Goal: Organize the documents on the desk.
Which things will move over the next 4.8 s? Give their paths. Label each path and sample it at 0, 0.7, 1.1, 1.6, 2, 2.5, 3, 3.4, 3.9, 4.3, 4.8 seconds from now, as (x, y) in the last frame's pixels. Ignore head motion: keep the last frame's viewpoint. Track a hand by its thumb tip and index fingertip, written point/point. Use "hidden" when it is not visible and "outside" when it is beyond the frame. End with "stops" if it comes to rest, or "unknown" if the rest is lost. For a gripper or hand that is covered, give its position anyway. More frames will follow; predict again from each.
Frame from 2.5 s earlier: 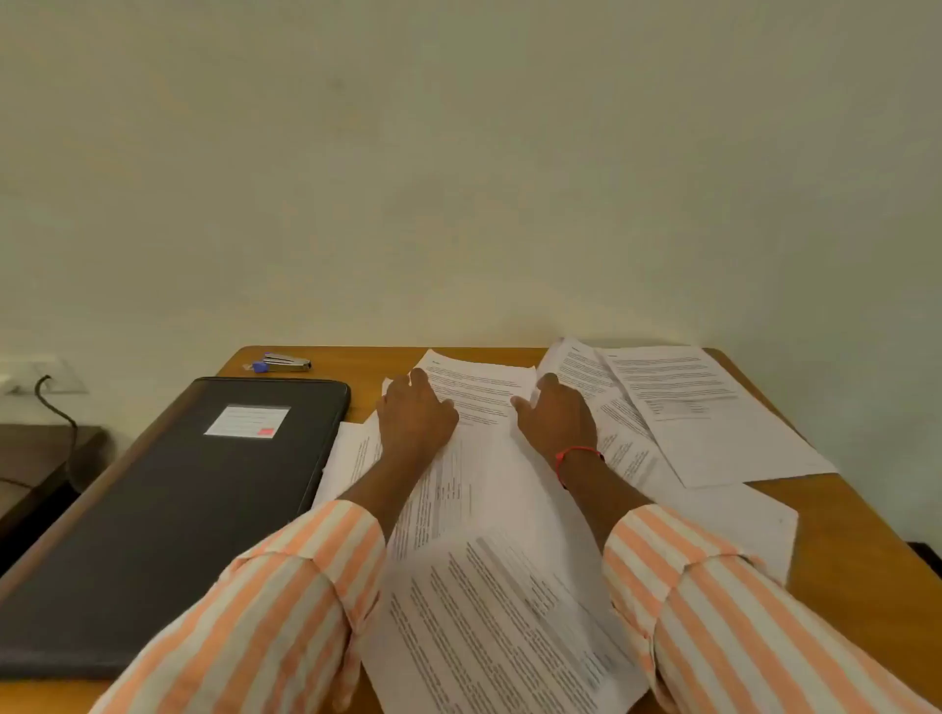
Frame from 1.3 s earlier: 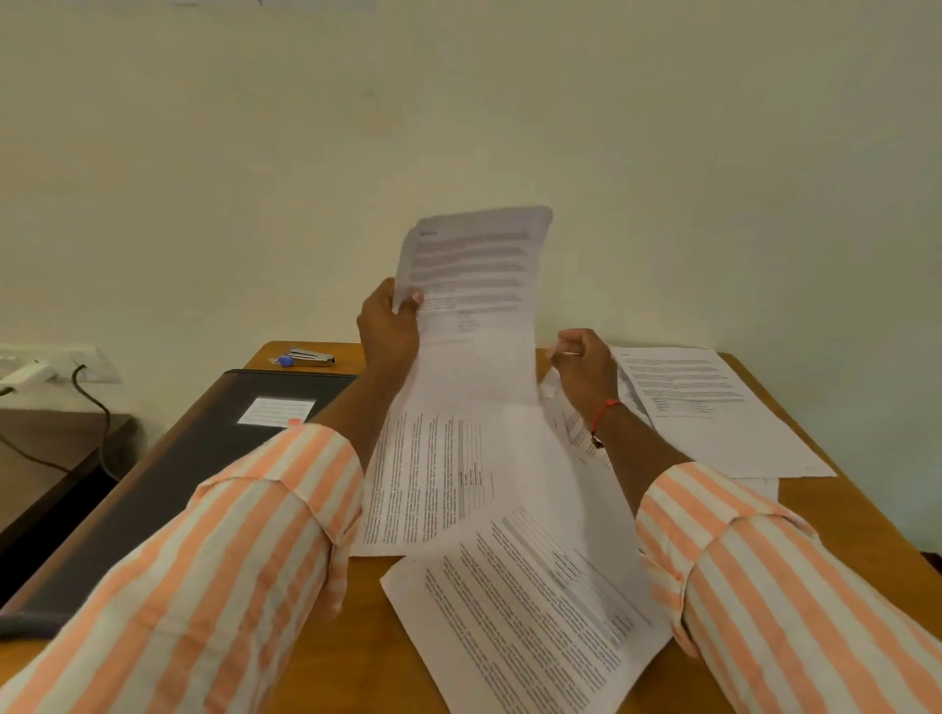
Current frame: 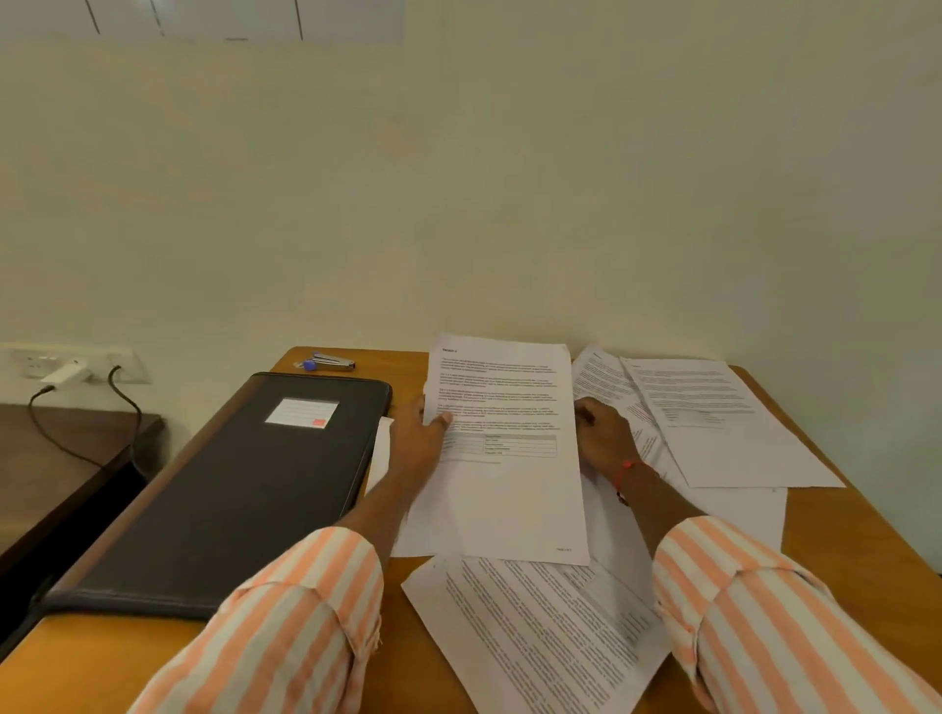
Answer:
printed title page with bold heading: hidden hidden hidden hidden hidden hidden hidden hidden (451, 470) (445, 447) (423, 475)
printed white sheet: (497, 445) (501, 461) (505, 461) (508, 464) (509, 457) (506, 483) hidden hidden hidden hidden hidden
printed white sheet: (606, 386) (604, 406) (604, 395) (609, 394) (621, 335) (523, 336) (501, 459) (512, 471) (555, 428) (562, 432) (582, 473)
left hand: (446, 413)/(440, 400) (460, 420)/(442, 387) (462, 436)/(468, 413) (465, 433)/(469, 411) (468, 435)/(472, 413) (479, 332)/(490, 345) (445, 419)/(446, 408) (458, 429)/(452, 411) (438, 414)/(436, 409) (425, 401)/(425, 397) (398, 422)/(395, 412)
right hand: (577, 419)/(565, 419) (569, 396)/(595, 389) (552, 379)/(596, 385) (540, 377)/(576, 381) (575, 337)/(579, 337) (489, 371)/(478, 353) (555, 391)/(585, 384) (561, 429)/(564, 426) (630, 408)/(627, 406) (636, 410)/(633, 407) (648, 436)/(652, 416)

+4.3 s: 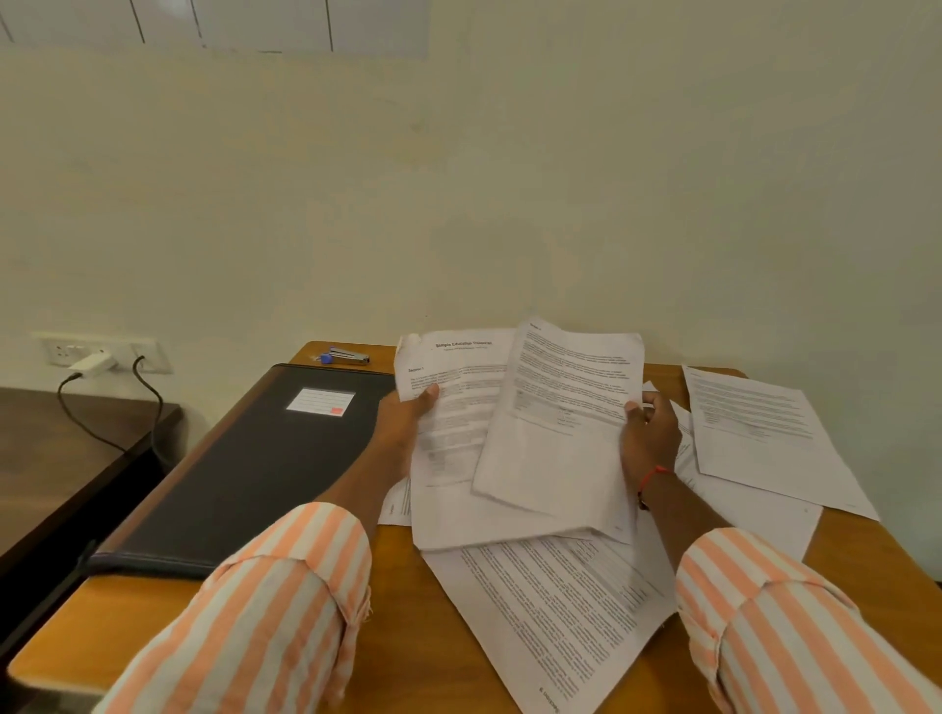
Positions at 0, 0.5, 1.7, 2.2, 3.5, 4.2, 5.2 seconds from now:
printed title page with bold heading: (456, 434) (436, 460) (515, 499) (533, 485) (476, 493) (470, 493) (469, 488)
printed white sheet: (567, 424) (585, 463) (579, 406) (579, 406) hidden hidden hidden
printed white sheet: (765, 436) (765, 436) (765, 436) (758, 432) (572, 451) (540, 400) (540, 400)
printed white sheet: (754, 509) (754, 509) (754, 509) (754, 509) (754, 509) (733, 465) (667, 315)
left hand: (439, 390)/(439, 387) (414, 410)/(410, 401) (485, 419)/(458, 409) (482, 408)/(469, 404) (487, 419)/(466, 405) stops
right hand: (637, 404)/(633, 402) (648, 430)/(652, 411) (562, 418)/(558, 427) (685, 443)/(695, 436) (495, 475)/(506, 489) (671, 425)/(693, 417) (747, 322)/(739, 294)

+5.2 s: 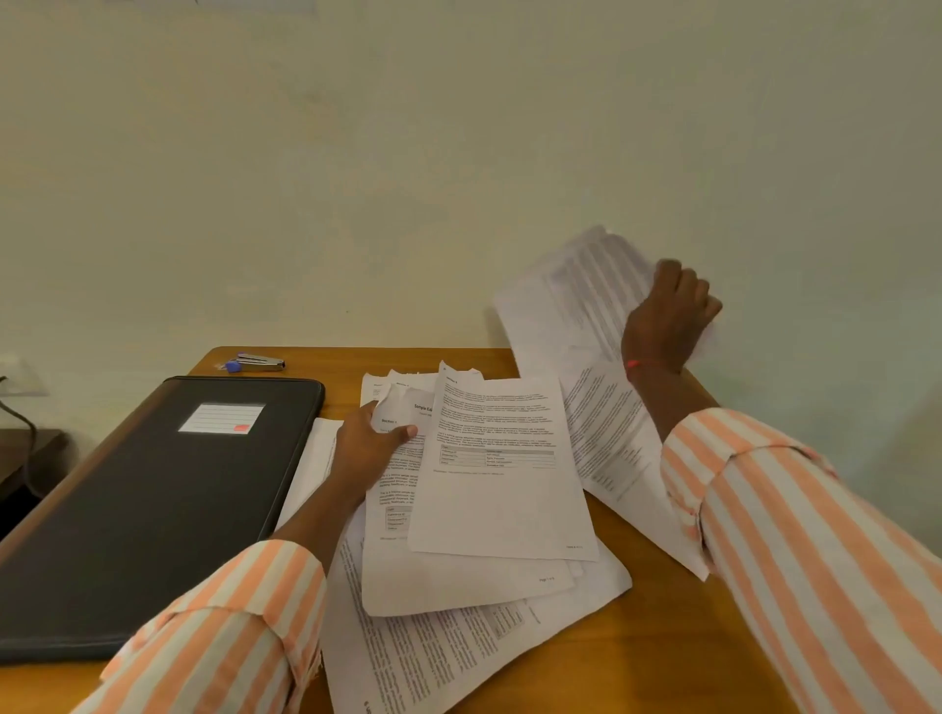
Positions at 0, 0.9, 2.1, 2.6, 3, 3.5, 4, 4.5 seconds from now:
printed title page with bold heading: (397, 501) (395, 493) (392, 495) (391, 492) (392, 492) (395, 493) (401, 500) (431, 464)
printed white sheet: (592, 302) (538, 523) (608, 589) stops
printed white sheet: (626, 449) (626, 449) (655, 364) (683, 293) (669, 282) (526, 474) (548, 468) (625, 464)
left hand: (417, 427)/(396, 410) (402, 417)/(388, 409) (406, 419)/(384, 410) (406, 421)/(389, 413) (406, 419)/(388, 413) (404, 417)/(388, 408) (410, 410)/(404, 404) (375, 405)/(364, 403)
right hand: (672, 304)/(663, 276) (502, 419)/(503, 403) (712, 331)/(723, 337) (757, 259)/(766, 267) (750, 249)/(758, 255) (555, 419)/(579, 409) (414, 466)/(423, 430) (501, 443)/(500, 425)

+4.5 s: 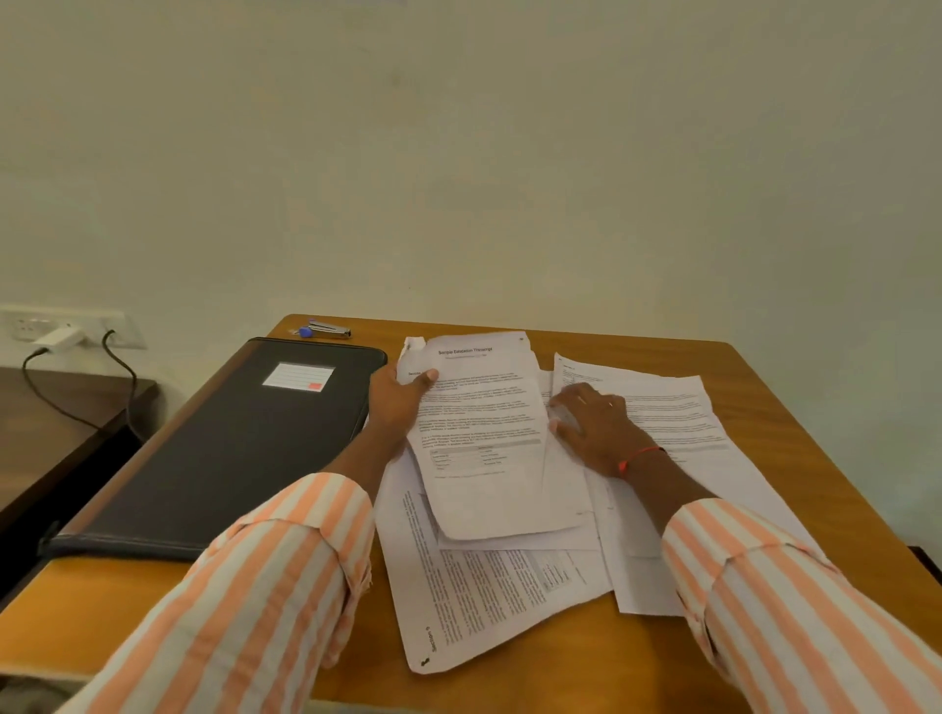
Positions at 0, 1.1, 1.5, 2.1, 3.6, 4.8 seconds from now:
printed title page with bold heading: (486, 433) (630, 377) (612, 383) (529, 365) (580, 383) (605, 411)
printed white sheet: hidden (499, 448) (494, 449) (534, 242) (446, 360) hidden
left hand: (437, 374)/(426, 371) (463, 409)/(445, 411) (445, 390)/(438, 396) (419, 301)/(429, 318) (387, 353)/(392, 359) (455, 398)/(464, 395)
right hand: (554, 418)/(552, 403) (686, 400)/(673, 405) (670, 396)/(663, 415) (588, 352)/(597, 348) (633, 381)/(626, 374) (659, 404)/(660, 403)

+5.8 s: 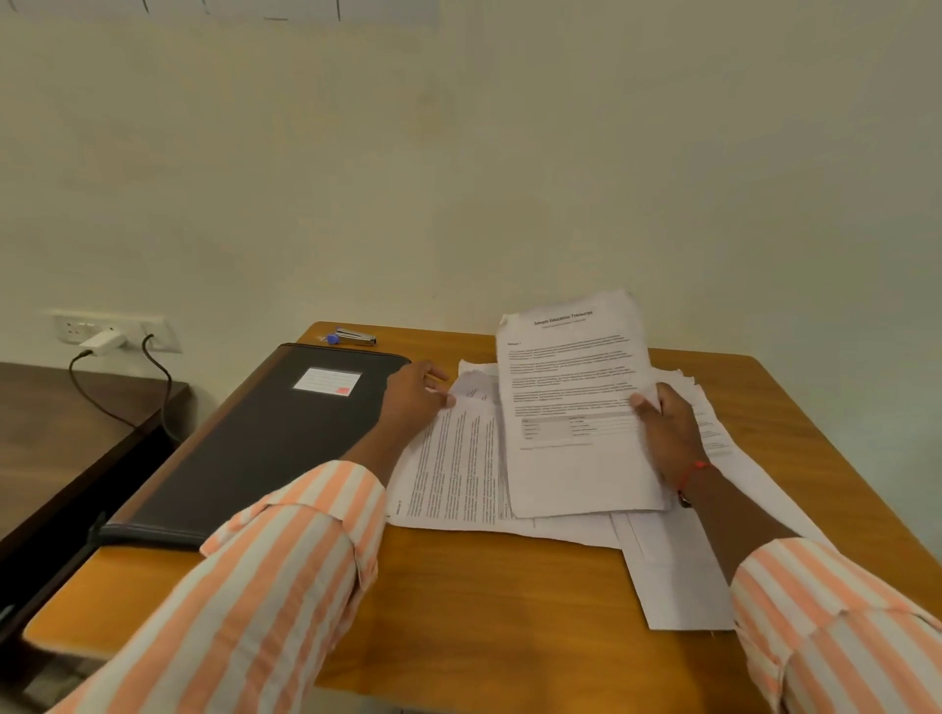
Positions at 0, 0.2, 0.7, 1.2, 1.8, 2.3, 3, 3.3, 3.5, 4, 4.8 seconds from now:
printed title page with bold heading: (577, 405) (549, 439) (504, 459) (484, 455) (496, 370) (529, 363) (521, 390) (621, 342) (635, 351) (626, 362) (640, 370)
printed white sheet: (471, 468) (450, 474) (419, 493) (395, 477) (479, 464) (445, 341) (514, 277) hidden hidden hidden hidden
printed white sheet: hidden hidden hidden hidden (557, 515) (557, 515) (557, 515) (508, 461) (502, 461) (508, 470) (488, 454)
left hand: (451, 401)/(445, 383) (462, 385)/(463, 381) (486, 378)/(478, 371) (481, 368)/(477, 353) (402, 290)/(405, 308) (433, 371)/(435, 358) (451, 354)/(466, 359) (467, 417)/(441, 406) (465, 426)/(434, 405) (434, 406)/(425, 387) (425, 408)/(427, 390)
right hand: (635, 394)/(628, 397) (598, 407)/(592, 401) (541, 424)/(549, 418) (517, 418)/(521, 401) (560, 382)/(566, 383) (576, 382)/(583, 370) (563, 386)/(563, 370) (639, 385)/(651, 368) (649, 395)/(662, 378) (650, 400)/(658, 381) (672, 396)/(681, 383)

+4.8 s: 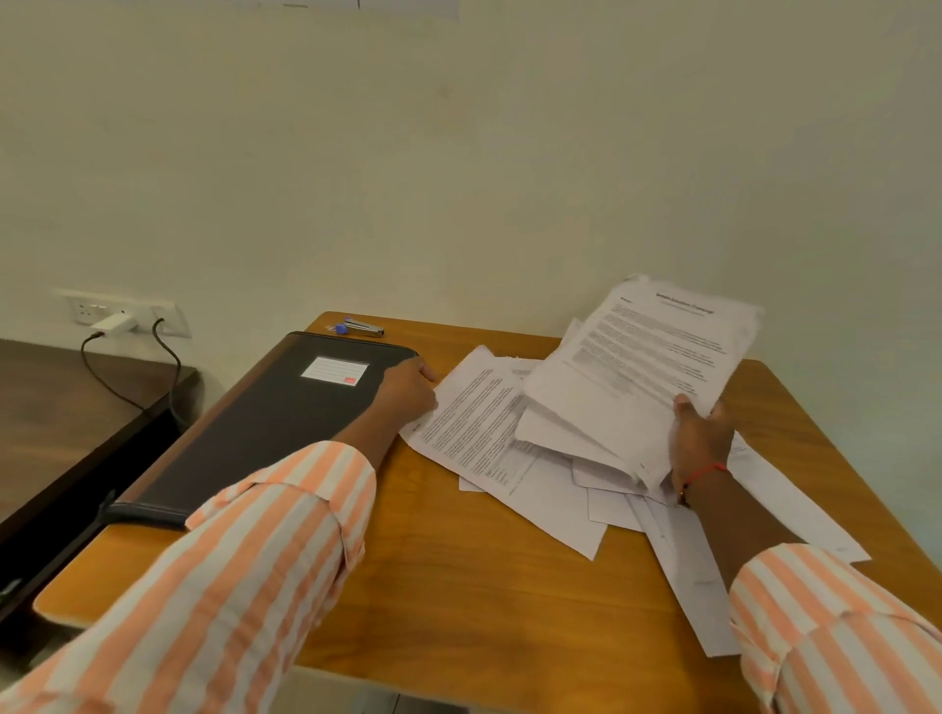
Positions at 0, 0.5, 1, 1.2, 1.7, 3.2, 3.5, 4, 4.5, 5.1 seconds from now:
printed title page with bold heading: (648, 371) (641, 372) (558, 394) (555, 394) (556, 398) (567, 437) (551, 437) (508, 444) stops
printed white sheet: (493, 449) (594, 537) (594, 537) (594, 537) (594, 537) hidden hidden hidden hidden hidden
bunch of printed white sheets: (780, 498) (780, 498) (780, 498) (780, 498) (780, 498) (780, 498) (780, 498) (722, 437) (765, 363) (729, 416)
left hand: (431, 400)/(433, 383) (502, 348)/(515, 383) (529, 398)/(525, 386) (525, 384)/(523, 380) (520, 376)/(515, 378) (512, 415)/(513, 392) (496, 419)/(499, 390) (462, 406)/(453, 382) (455, 417)/(449, 384) (458, 414)/(453, 386)
right hand: (679, 398)/(688, 385) (670, 400)/(678, 387) (607, 399)/(604, 383) (606, 395)/(601, 379) (615, 380)/(606, 372) (621, 443)/(612, 422) (637, 435)/(624, 434) (656, 451)/(652, 436) (741, 439)/(753, 418) (662, 446)/(666, 438)

